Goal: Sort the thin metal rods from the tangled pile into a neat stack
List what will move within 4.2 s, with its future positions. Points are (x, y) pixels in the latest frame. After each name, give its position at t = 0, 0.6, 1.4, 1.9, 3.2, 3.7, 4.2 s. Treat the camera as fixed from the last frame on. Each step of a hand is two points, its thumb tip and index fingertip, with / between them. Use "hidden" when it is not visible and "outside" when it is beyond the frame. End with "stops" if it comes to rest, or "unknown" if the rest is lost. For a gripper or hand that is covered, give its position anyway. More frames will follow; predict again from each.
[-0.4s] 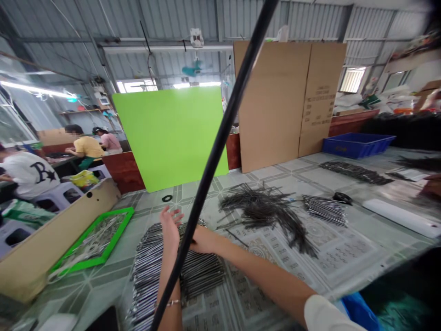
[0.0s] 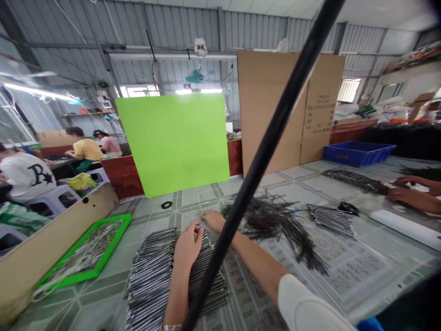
thin dark metal rod: (231, 240) (218, 227) (220, 238) (215, 241) (185, 260) (186, 259) hidden
right hand: (206, 219)/(201, 219) (217, 227)/(213, 225) (225, 238)/(220, 239) (217, 244)/(214, 245) (187, 267)/(188, 263) (186, 264)/(186, 258) (213, 220)/(208, 216)

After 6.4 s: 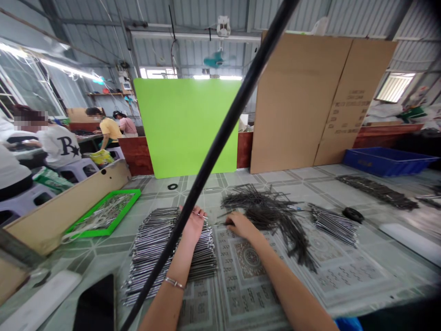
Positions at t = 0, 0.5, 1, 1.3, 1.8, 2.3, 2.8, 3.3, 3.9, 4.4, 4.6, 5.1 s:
thin dark metal rod: hidden hidden (223, 214) (224, 215) (220, 225) (214, 229) (214, 229) (215, 229) (183, 237) hidden hidden hidden
left hand: (181, 202)/(193, 211) (181, 205)/(192, 211) (178, 203)/(191, 210) (178, 202)/(191, 211) (178, 203)/(191, 211) (183, 202)/(197, 210) (189, 200)/(198, 211) (197, 204)/(203, 200) (148, 204)/(164, 196) (176, 200)/(186, 200) (177, 201)/(187, 200) (186, 202)/(190, 203)
right hand: (228, 228)/(227, 225) (232, 214)/(229, 214) (233, 209)/(229, 208) (234, 215)/(233, 214) (234, 216)/(232, 215) (214, 221)/(212, 220) (213, 221)/(213, 221) (215, 217)/(215, 218) (183, 240)/(183, 240) (183, 242)/(183, 239) (185, 244)/(185, 240) (204, 226)/(200, 225)

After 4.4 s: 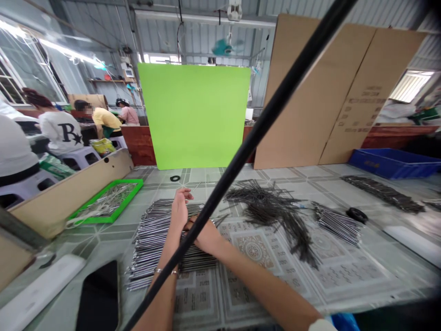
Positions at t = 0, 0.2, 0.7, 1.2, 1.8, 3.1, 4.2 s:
thin dark metal rod: hidden hidden hidden hidden (226, 209) (286, 198) (244, 204)
left hand: (180, 192)/(190, 192) (181, 192)/(190, 192) (190, 194)/(193, 195) (215, 213)/(214, 211) (214, 216)/(211, 213) (211, 216)/(211, 215) (241, 221)/(244, 219)
right hand: (186, 233)/(185, 230) (188, 235)/(188, 231) (207, 219)/(203, 217) (225, 220)/(223, 218) (234, 204)/(228, 201) (304, 181)/(303, 185) (254, 191)/(253, 192)

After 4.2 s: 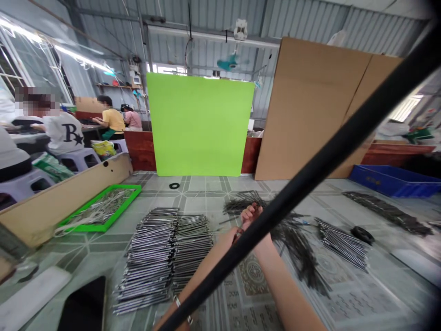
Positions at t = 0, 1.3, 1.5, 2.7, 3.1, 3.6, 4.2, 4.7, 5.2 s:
short metal pin tool: hidden (221, 212) (215, 210) hidden hidden (189, 198) (195, 200) (209, 210) (213, 212)
thin dark metal rod: (247, 219) (227, 223) (224, 221) hidden hidden hidden hidden hidden hidden
thin shiny silver rod: hidden hidden hidden hidden hidden hidden (210, 198) (228, 209) (230, 209)
left hand: (243, 237)/(245, 235) (221, 216)/(222, 223) (216, 214)/(220, 220) (184, 206)/(196, 206) unknown
right hand: (257, 204)/(256, 206) (224, 218)/(226, 221) (228, 214)/(228, 218) unknown

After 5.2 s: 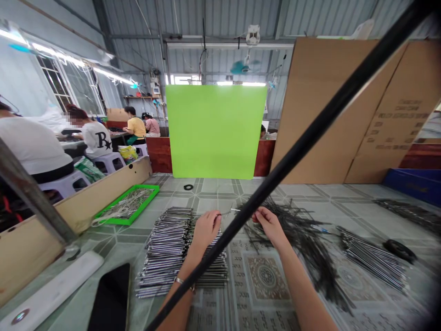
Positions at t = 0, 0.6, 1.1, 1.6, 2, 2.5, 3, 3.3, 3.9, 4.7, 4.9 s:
thin shiny silver rod: (240, 211) (239, 213) (240, 213) (239, 212) (240, 213) (240, 213) (239, 219) (240, 219) (241, 220) (236, 221) (232, 223)
left hand: (219, 217)/(222, 218) (219, 216)/(222, 217) (219, 217)/(222, 217) (219, 216)/(221, 217) (220, 217)/(222, 217) (220, 217)/(221, 217) (224, 222)/(225, 222) (230, 226)/(230, 227) (235, 225)/(236, 231) (229, 213)/(235, 230) unknown
right hand: (255, 212)/(252, 212) (255, 213)/(251, 213) (255, 213)/(251, 213) (254, 214)/(251, 213) (254, 214)/(251, 213) (254, 215)/(251, 214) (257, 218)/(253, 218) (249, 221)/(247, 220) (249, 212)/(248, 211) (240, 217)/(237, 208) (235, 222)/(235, 221)

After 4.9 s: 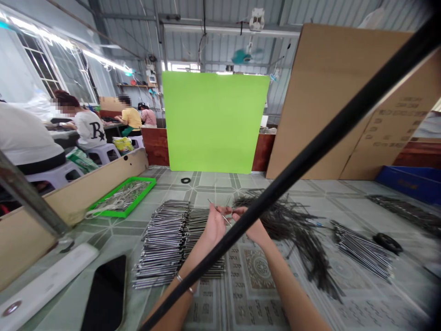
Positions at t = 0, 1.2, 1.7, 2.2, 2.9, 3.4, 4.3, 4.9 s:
thin shiny silver rod: (229, 216) (219, 231) hidden hidden hidden hidden hidden hidden
thin dark metal rod: hidden hidden hidden hidden (240, 220) (233, 217) (232, 217) (220, 196)
right hand: (233, 215)/(232, 214) (219, 233)/(219, 235) (230, 224)/(225, 219) (258, 203)/(235, 199) (242, 209)/(242, 207) (241, 211)/(242, 207) (240, 211)/(240, 207) (217, 194)/(218, 197)

